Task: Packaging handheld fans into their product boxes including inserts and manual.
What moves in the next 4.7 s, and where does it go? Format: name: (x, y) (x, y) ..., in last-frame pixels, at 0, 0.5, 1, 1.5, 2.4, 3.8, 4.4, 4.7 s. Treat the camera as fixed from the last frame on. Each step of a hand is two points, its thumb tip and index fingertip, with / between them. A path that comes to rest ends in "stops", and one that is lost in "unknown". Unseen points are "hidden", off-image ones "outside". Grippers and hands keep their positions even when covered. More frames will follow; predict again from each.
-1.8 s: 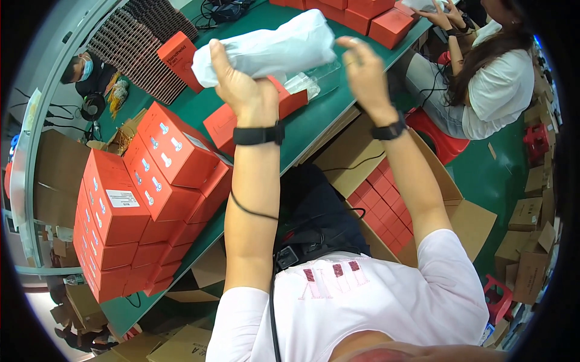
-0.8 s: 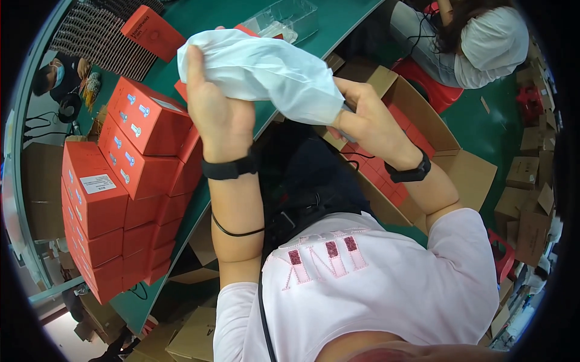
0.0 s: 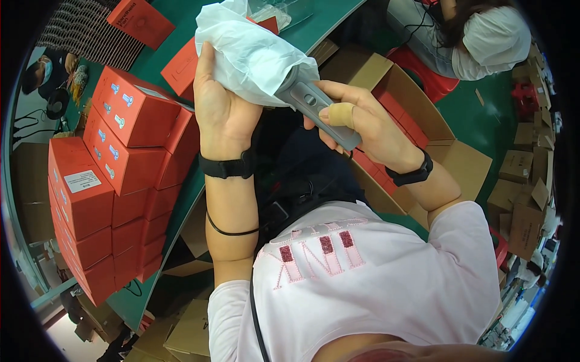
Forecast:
white protective sleeve: (249, 56) (247, 57) (247, 61) (273, 39) (285, 67) (346, 83) (347, 65) (302, 51)
gray handheld fan: (308, 100) (304, 103) (306, 106) (361, 81) hidden hidden hidden hidden
left hand: (201, 45)/(229, 28) (196, 49)/(230, 22) (192, 47)/(225, 21) (325, 66)/(280, 39) (260, 38)/(291, 37) (303, 95)/(316, 68) (314, 83)/(305, 43) (298, 86)/(271, 54)
right hand: (324, 114)/(296, 99) (322, 123)/(290, 97) (322, 127)/(293, 91) (336, 86)/(334, 51) (358, 105)/(362, 87) (377, 82)/outside (319, 49)/(307, 53) (341, 25)/(324, 24)

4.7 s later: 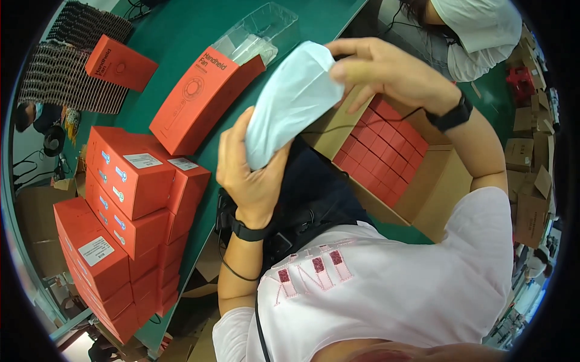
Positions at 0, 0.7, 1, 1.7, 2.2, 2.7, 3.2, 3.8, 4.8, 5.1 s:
red handheld fan box: (201, 98) (201, 98) (201, 98) (201, 98) (201, 98) (201, 98) (193, 107) (196, 107) (201, 100) (198, 94)
white protective sleeve: (290, 100) (306, 120) (319, 132) (335, 141) (343, 144) (319, 132) (265, 27) (253, 43) (254, 40) (230, 32)
clear plastic tray insert: (260, 36) (260, 36) (260, 36) (260, 36) (260, 36) (260, 36) (260, 36) (260, 36) (259, 43) (233, 29)
left hand: (289, 136)/(257, 109) (302, 147)/(305, 132) (282, 142)/(312, 150) (301, 150)/(320, 151) (327, 168)/(332, 160) (314, 122)/(298, 97) (253, 90)/(204, 55) (245, 80)/(228, 53) (239, 92)/(187, 61) (232, 87)/(179, 60)
right hand: (331, 70)/(312, 60) (358, 101)/(326, 16) (339, 116)/(301, 82) (357, 100)/(344, 95) (344, 106)/(354, 105) (353, 148)/(289, 102) (274, 31)/(240, 23) (227, 10)/(239, 11) (267, 12)/(283, 28) outside/(253, 11)

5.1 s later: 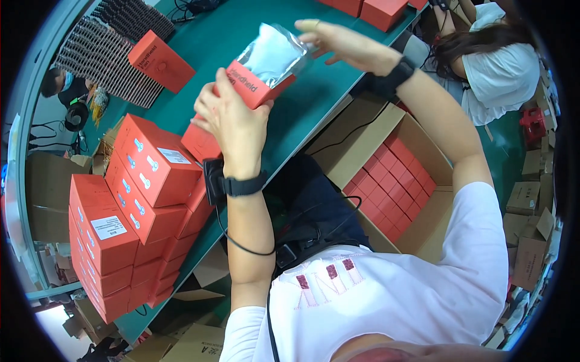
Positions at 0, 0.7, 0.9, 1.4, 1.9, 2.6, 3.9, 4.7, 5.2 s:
red handheld fan box: (231, 107) (263, 116) (259, 119) (266, 114) (239, 107) (245, 120) (202, 27) (193, 34) (185, 40)
white protective sleeve: (270, 56) (217, 74) (217, 78) (249, 94) hidden hidden hidden hidden hidden
clear plastic tray insert: (276, 56) (225, 67) (216, 60) (250, 90) hidden hidden hidden hidden hidden
red handheld fan box: (154, 158) (154, 158) (154, 158) (154, 158) (154, 158) (154, 158) (154, 158) (172, 132) (294, 136)
left hand: (263, 107)/(220, 72) (230, 91)/(218, 62) (238, 91)/(212, 58) (282, 110)/(238, 83) (269, 117)/(230, 93) (286, 133)/(202, 110) (286, 244)/(274, 207) (203, 220)/(191, 185) (285, 204)/(180, 148)
right hand: (299, 31)/(291, 40) (286, 76)/(258, 42) (311, 61)/(284, 22) (296, 81)/(286, 26) (254, 106)/(235, 73) (245, 125)/(220, 112) (191, 15)/(172, 3) (130, 109)/(149, 121) (261, 126)/(240, 112)

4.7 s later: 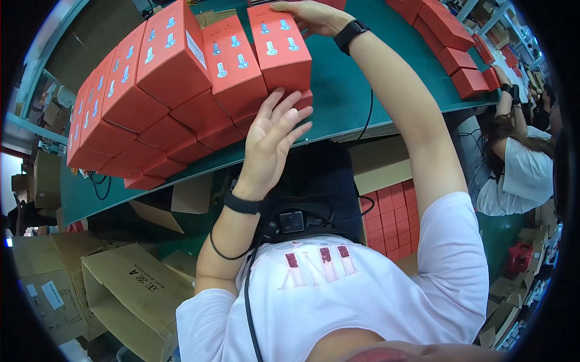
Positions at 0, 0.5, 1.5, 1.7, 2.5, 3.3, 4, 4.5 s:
red handheld fan box: (281, 47) (388, 113) (390, 117) (389, 121) (398, 117) (384, 104) (370, 90) (340, 77)
white protective sleeve: hidden hidden hidden hidden hidden hidden (394, 97) (409, 87)
clear plastic tray insert: hidden hidden hidden hidden hidden (411, 112) (403, 101) (414, 92)
left hand: (295, 114)/(282, 90) (376, 144)/(386, 41) (395, 145)/(420, 102) (396, 151)/(425, 115) (398, 142)/(422, 93) (386, 130)/(409, 83) (378, 115)/(397, 74) (392, 102)/(393, 58)
right hand: (272, 2)/(275, 23) (384, 85)/(368, 69) (421, 131)/(429, 100) (418, 141)/(423, 111) (449, 124)/(444, 99) (404, 121)/(407, 93) (408, 104)/(402, 103) (435, 82)/(436, 77)

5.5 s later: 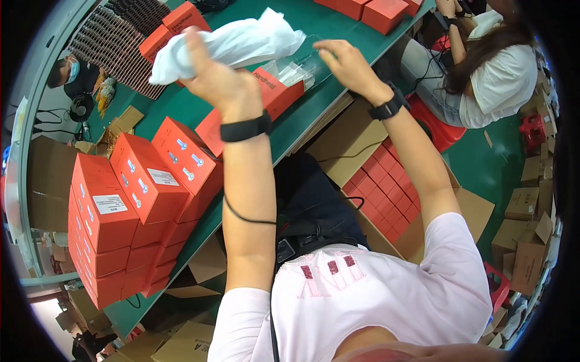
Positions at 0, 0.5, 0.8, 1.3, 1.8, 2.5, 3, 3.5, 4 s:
white protective sleeve: (231, 45) (246, 116) (248, 131) (242, 118) (247, 120) (269, 121) (282, 118) (293, 118) (385, 208)
gray handheld fan: hidden (262, 131) (274, 140) (299, 157) (302, 159) (311, 161) (353, 159) hidden hidden
left hand: (195, 32)/(195, 33) (196, 96)/(231, 70) (184, 104)/(215, 75) (181, 107)/(208, 82) (176, 114)/(220, 84) (246, 102)/(252, 87) (278, 115)/(287, 93) (268, 106)/(280, 92) (358, 219)/(365, 190)
right hand: (322, 47)/(317, 37) (310, 190)/(294, 170) (285, 160)/(271, 143) (308, 172)/(288, 145) (306, 177)/(292, 143) (307, 172)/(302, 130) (324, 157)/(332, 117) (321, 169)/(334, 125) (345, 185)/(329, 174)

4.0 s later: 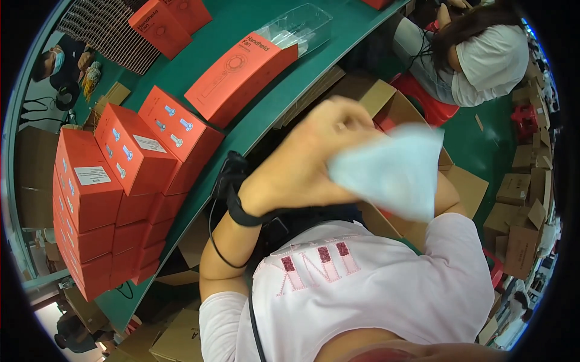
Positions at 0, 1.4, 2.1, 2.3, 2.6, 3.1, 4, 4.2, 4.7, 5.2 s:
red handheld fan box: (237, 77) (231, 80) (267, 49) (265, 57) (253, 59) (232, 70) (209, 82) (210, 81) (247, 41) outside
white protective sleeve: (390, 170) (291, 39) outside outside (226, 18) hidden hidden hidden hidden hidden
clear plastic tray insert: (297, 30) (297, 30) outside outside (239, 1) hidden hidden hidden hidden hidden
left hand: (363, 179)/(370, 147) (289, 65)/(260, 28) (287, 40)/outside (285, 30)/outside (250, 29)/(160, 11) (227, 51)/(218, 44) (274, 85)/(202, 69) (274, 86)/(203, 70) (294, 109)/(209, 73) (293, 195)/(291, 147)
right hand: (345, 146)/(328, 136) (281, 12)/(278, 6) outside outside (271, 18)/outside (247, 25)/outside (234, 59)/(207, 48) (238, 61)/(210, 49) (267, 35)/outside outside

